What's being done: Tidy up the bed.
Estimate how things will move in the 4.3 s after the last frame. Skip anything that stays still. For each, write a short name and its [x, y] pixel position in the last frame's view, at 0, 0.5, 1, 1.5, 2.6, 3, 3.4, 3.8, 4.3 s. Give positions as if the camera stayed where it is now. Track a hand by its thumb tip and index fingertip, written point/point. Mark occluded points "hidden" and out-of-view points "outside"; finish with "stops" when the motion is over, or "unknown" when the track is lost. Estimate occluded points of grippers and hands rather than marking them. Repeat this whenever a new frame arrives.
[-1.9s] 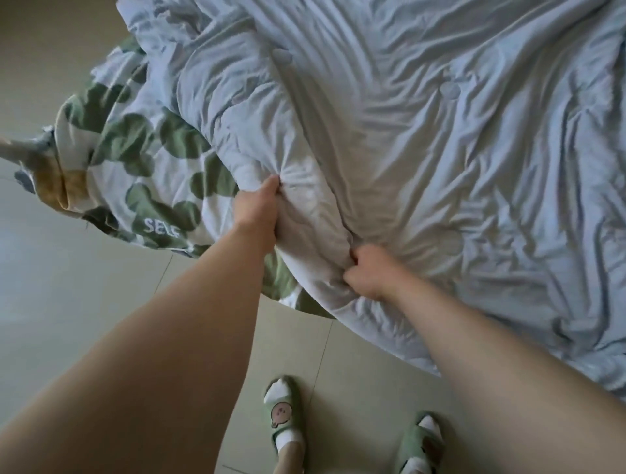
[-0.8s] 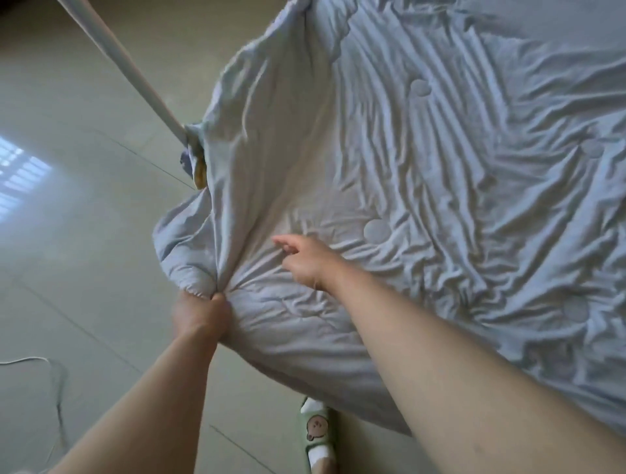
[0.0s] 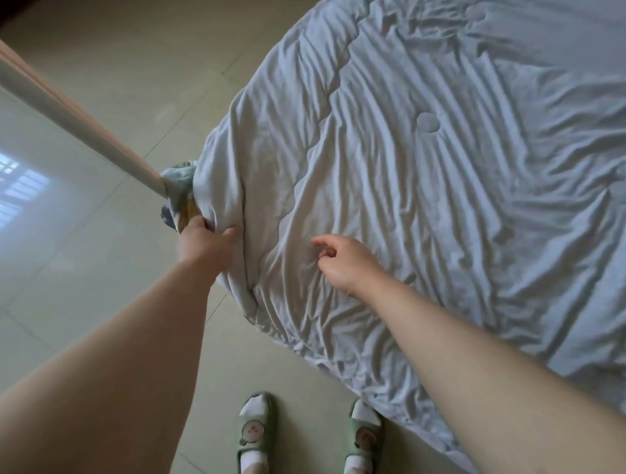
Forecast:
light gray quilt: [440, 195] [402, 191] [388, 199] [413, 205] outside outside outside outside outside
left hand: [235, 229]/[216, 228] [149, 222]/[134, 224] [116, 208]/[119, 200] [215, 244]/[181, 248] [609, 471]/[586, 393] outside outside outside outside
right hand: [324, 257]/[310, 237] [295, 238]/[292, 223] [285, 244]/[286, 226] [348, 290]/[372, 257] outside outside outside outside outside

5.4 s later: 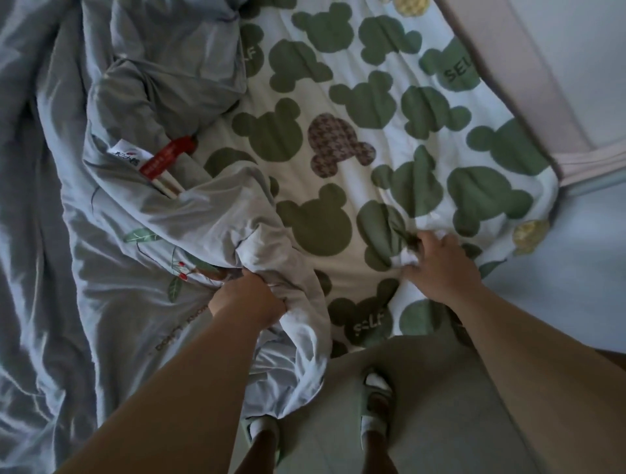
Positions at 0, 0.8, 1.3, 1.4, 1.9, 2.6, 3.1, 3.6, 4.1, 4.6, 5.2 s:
light gray quilt: [117, 215] [238, 231] [208, 226] [191, 229] [175, 265] [248, 234] [286, 217] [301, 207] [296, 224] [325, 261] [346, 233]
white bed sheet with green bear pattern: [381, 166] [452, 174] [422, 165] [430, 161] [523, 128] stops
left hand: [279, 300]/[244, 271] [355, 274]/[306, 257] [339, 265]/[273, 260] [316, 268]/[260, 256] [410, 329]/[399, 301] [384, 299]/[376, 280] [427, 265]/[384, 247] [378, 272]/[361, 261] [374, 315]/[348, 287] [409, 337]/[378, 317] [428, 301]/[397, 282]
right hand: [404, 264]/[418, 235] [528, 226]/[537, 214] [553, 224]/[571, 206] [519, 231]/[534, 215] [336, 254]/[353, 183] [426, 221]/[448, 174] [508, 218]/[513, 209] [468, 192]/[482, 169] [502, 272]/[512, 248] [552, 265]/[559, 269] [508, 205]/[510, 182]

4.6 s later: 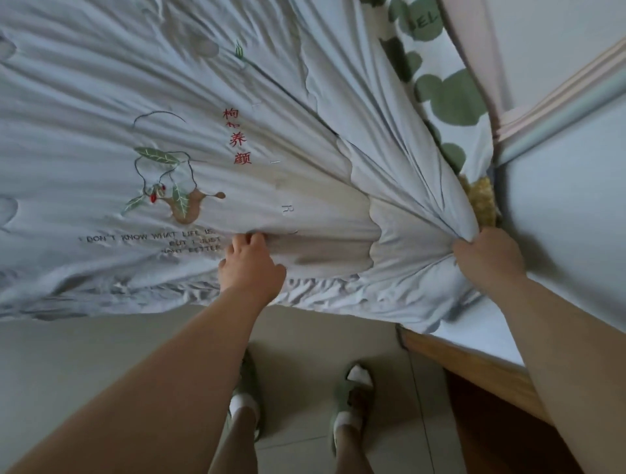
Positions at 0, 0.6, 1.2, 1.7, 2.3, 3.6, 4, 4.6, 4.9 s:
light gray quilt: [205, 156] [201, 116] [185, 85] [192, 52] [216, 43] [234, 1] [248, 18] [235, 11] outside
left hand: [278, 264]/[259, 239] [299, 228]/[281, 206] [260, 154]/[261, 169] [253, 93]/[251, 104] [289, 114]/[276, 112] [307, 47]/[287, 20] [312, 59]/[294, 32] [306, 56]/[287, 33] [289, 35]/[277, 14]
right hand: [454, 239]/[468, 250] [405, 150]/[420, 132] [392, 64]/[386, 55] [380, 80]/[391, 52] [337, 3]/outside [381, 49]/[404, 53] [393, 69]/[419, 60] [398, 61]/[416, 3] [374, 9]/outside

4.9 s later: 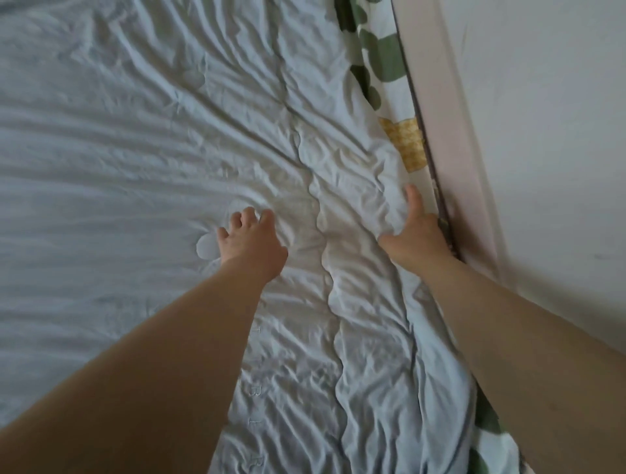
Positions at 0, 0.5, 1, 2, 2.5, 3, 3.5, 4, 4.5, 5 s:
light gray quilt: [205, 205] [228, 130] [227, 112] [221, 111] [217, 85] [231, 60] [244, 13] [244, 13] outside [250, 2]
left hand: [281, 243]/[269, 213] [296, 214]/[278, 148] [293, 212]/[283, 150] [286, 149]/[262, 118] [278, 108]/[253, 75] [274, 75]/[254, 43] [278, 68]/[260, 38] stops
right hand: [380, 232]/[409, 182] [348, 145]/[366, 105] [384, 87]/[376, 68] [343, 62]/[360, 63] [382, 36]/[394, 31] [316, 70]/[345, 44] [317, 65]/[343, 39] [316, 65]/[343, 42] outside outside

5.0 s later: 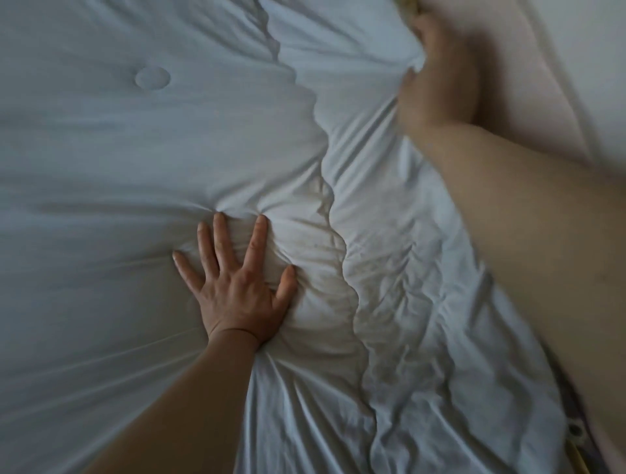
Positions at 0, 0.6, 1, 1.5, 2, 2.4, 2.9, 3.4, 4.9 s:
light gray quilt: [245, 205] [225, 211] [227, 199] [240, 147] [226, 130] [225, 117] [226, 126] [223, 125] [210, 24]
left hand: [291, 266]/[259, 216] [289, 267]/[259, 217] [290, 268]/[261, 218] [284, 167]/[257, 126] [282, 166]/[256, 127] [282, 167]/[256, 129] [281, 169]/[255, 131] [281, 169]/[257, 130] [241, 70]/[213, 30]
right hand: [415, 66]/[412, 17] [401, 136]/[425, 96] [332, 163]/[362, 120] [332, 166]/[358, 126] [349, 5]/outside outside [320, 50]/[318, 10] [308, 76]/[342, 36] [309, 81]/[335, 41]

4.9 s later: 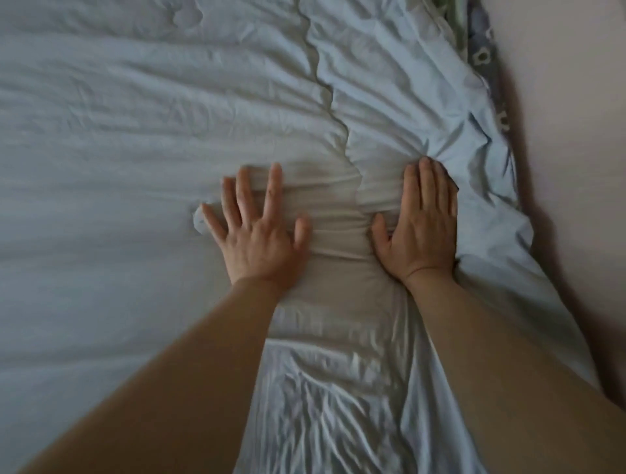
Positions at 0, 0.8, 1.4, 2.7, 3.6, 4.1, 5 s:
light gray quilt: [254, 215] [254, 215] [254, 215] [254, 215] [254, 215] [254, 215] [249, 111]
white bed sheet with green bear pattern: [453, 20] [453, 20] [453, 20] outside outside outside outside
left hand: [302, 215]/[273, 165] [309, 183]/[286, 140] [311, 185]/[286, 142] [306, 191]/[285, 148] [307, 188]/[284, 145] [306, 188]/[284, 145] [306, 186]/[278, 145]
right hand: [379, 213]/[415, 166] [378, 214]/[411, 168] [377, 215]/[410, 168] [381, 15]/[390, 39] [507, 62]/[497, 67] [470, 44]/[465, 51] [360, 64]/[362, 35]

